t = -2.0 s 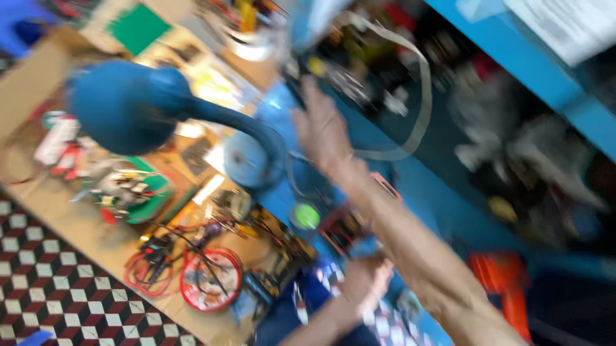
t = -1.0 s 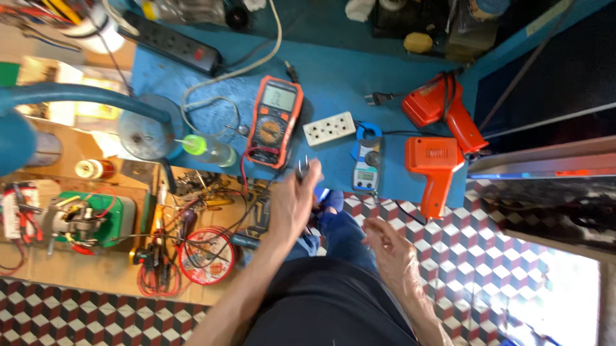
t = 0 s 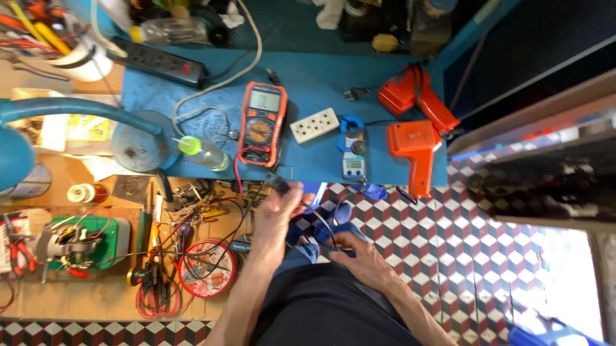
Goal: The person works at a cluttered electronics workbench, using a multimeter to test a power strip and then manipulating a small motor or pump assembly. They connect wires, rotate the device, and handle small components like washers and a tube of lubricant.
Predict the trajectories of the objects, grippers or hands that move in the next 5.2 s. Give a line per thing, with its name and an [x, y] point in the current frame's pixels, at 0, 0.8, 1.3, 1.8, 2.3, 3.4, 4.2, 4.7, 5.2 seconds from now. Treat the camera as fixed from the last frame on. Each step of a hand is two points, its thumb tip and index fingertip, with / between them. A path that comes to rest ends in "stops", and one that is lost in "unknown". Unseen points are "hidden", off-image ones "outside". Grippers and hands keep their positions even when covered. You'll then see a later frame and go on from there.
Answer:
black plug with thick cord: [279, 185] [389, 159] [383, 39] [365, 49] stops
black plug with thin motor cord: hidden hidden hidden hidden hidden [277, 178] [290, 116] hidden hidden
left hand: [298, 190]/[302, 188] [322, 207]/[336, 213] [321, 223]/[320, 215] [272, 245]/[277, 237] [259, 270]/[264, 277] [253, 222]/[249, 216] [258, 243]/[254, 233] [298, 273]/[299, 262] [320, 252]/[327, 243]
right hand: [332, 252]/[332, 243] [395, 189]/[390, 187] [376, 52]/[378, 38] [371, 89]/[380, 70] [290, 208]/[285, 194] [289, 190]/[286, 186] unknown

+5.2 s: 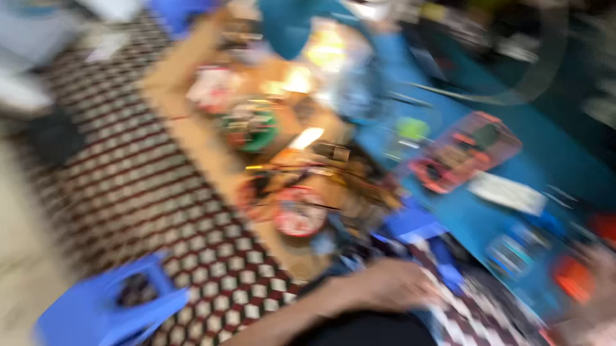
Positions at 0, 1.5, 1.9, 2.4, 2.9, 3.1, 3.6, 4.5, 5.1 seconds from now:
black plug with thin motor cord: hidden [541, 198] [536, 199] [535, 198] [532, 198] [534, 198] [533, 198] [520, 192] [507, 186]
left hand: [431, 301]/[438, 299] [484, 236]/[487, 225] [490, 224]/[500, 190] [484, 232]/[508, 201] [491, 235]/[513, 201] [491, 237]/[514, 201] [488, 240]/[513, 202] [480, 231]/[493, 192] [480, 218]/[482, 183]
right hand: [599, 250]/[614, 241] [558, 197]/[554, 194] [557, 199]/[551, 193] [556, 198]/[548, 193] [555, 201]/[543, 194] [559, 200]/[544, 191] [548, 198]/[541, 194] [538, 192]/[528, 187] [527, 187]/[515, 182]

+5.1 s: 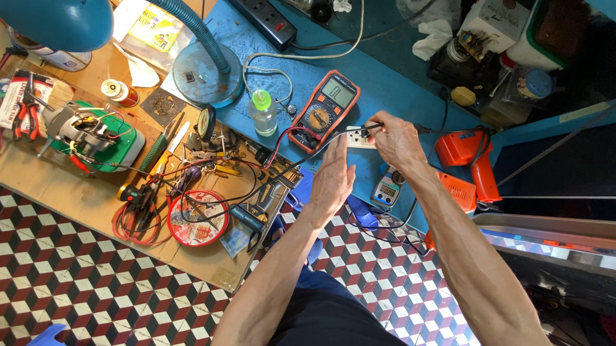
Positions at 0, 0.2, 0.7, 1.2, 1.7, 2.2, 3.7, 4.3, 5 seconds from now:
left hand: [353, 166]/[345, 135] [350, 155]/[341, 127] [350, 148]/[348, 124] [345, 132]/[352, 127] [349, 148]/[347, 125] [354, 147]/[348, 124] [354, 148]/[347, 125] [355, 151]/[349, 131] [361, 152]/[348, 134]
right hand: [378, 127]/[370, 126] [375, 129]/[367, 128] [369, 127]/[364, 127] [373, 133]/[366, 133] [372, 130]/[364, 130] [364, 132]/[363, 130] stops

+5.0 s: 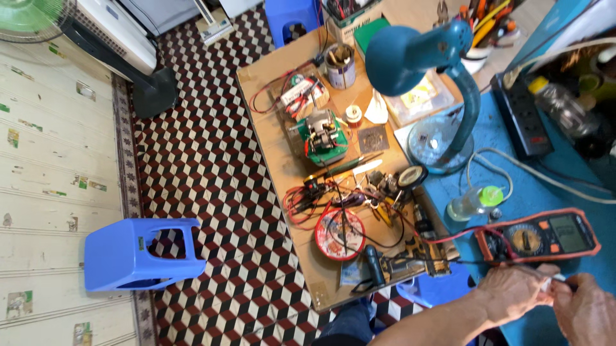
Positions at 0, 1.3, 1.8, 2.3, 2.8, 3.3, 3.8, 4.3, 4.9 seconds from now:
white power strip: [551, 284] [566, 294] [562, 295] [558, 290] [564, 288] [564, 288] [564, 288] hidden hidden
left hand: [555, 305]/[549, 276] [559, 303]/[554, 270] [559, 301]/[557, 268] [550, 300]/[550, 266] outside/[467, 342] [355, 339]/[350, 335] [222, 234]/[224, 238] [221, 175]/[220, 180] [258, 121]/[259, 125]
right hand: [555, 281]/[570, 288] [575, 297]/[609, 289] outside outside outside [363, 332]/[366, 318] [236, 240]/[243, 232] [235, 198]/[243, 193] [265, 141]/[274, 141]

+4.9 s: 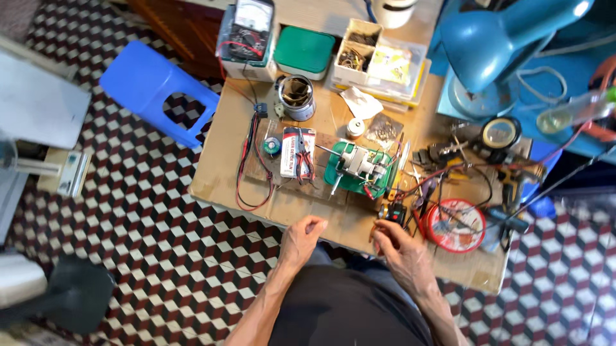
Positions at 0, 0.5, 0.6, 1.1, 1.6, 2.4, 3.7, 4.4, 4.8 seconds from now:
left hand: [323, 224]/[320, 224] [297, 180]/[295, 179] [297, 180]/[295, 179] [298, 173]/[296, 174] [297, 174]/[295, 176] [296, 176]/[294, 179] [302, 164]/[301, 163] [296, 169]/[294, 168] [297, 167]/[296, 163]
right hand: [377, 235]/[375, 225] [331, 218]/[337, 210] [328, 215]/[334, 208] [334, 185]/[339, 175] [335, 185]/[342, 177] [337, 182]/[343, 176] [332, 163]/[356, 140] [326, 156]/[354, 137] [327, 157]/[354, 137]

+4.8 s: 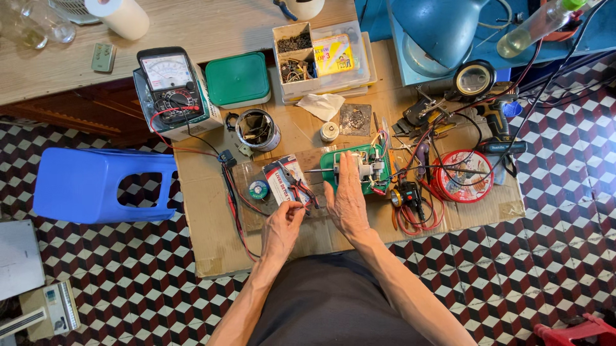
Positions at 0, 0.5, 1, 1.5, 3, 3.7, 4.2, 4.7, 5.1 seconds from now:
small electric motor with shaft: [356, 167] [355, 166] [354, 166] [355, 165] [354, 166] [354, 166] [353, 166] [356, 167] [368, 166]
left hand: [302, 209]/[298, 205] [316, 178]/[315, 164] [313, 180]/[313, 165] [315, 180]/[314, 166] [314, 176]/[311, 176] [317, 180]/[315, 166] [315, 177]/[314, 175] [319, 177]/[316, 174] [345, 179]/[344, 166]
right hand: [328, 186]/[346, 154] [343, 204]/[350, 172] [347, 203]/[350, 172] [349, 204]/[349, 179] [348, 204]/[348, 182] [348, 203]/[348, 183] [348, 203]/[347, 184] [350, 205]/[349, 183] [381, 224]/[381, 198]

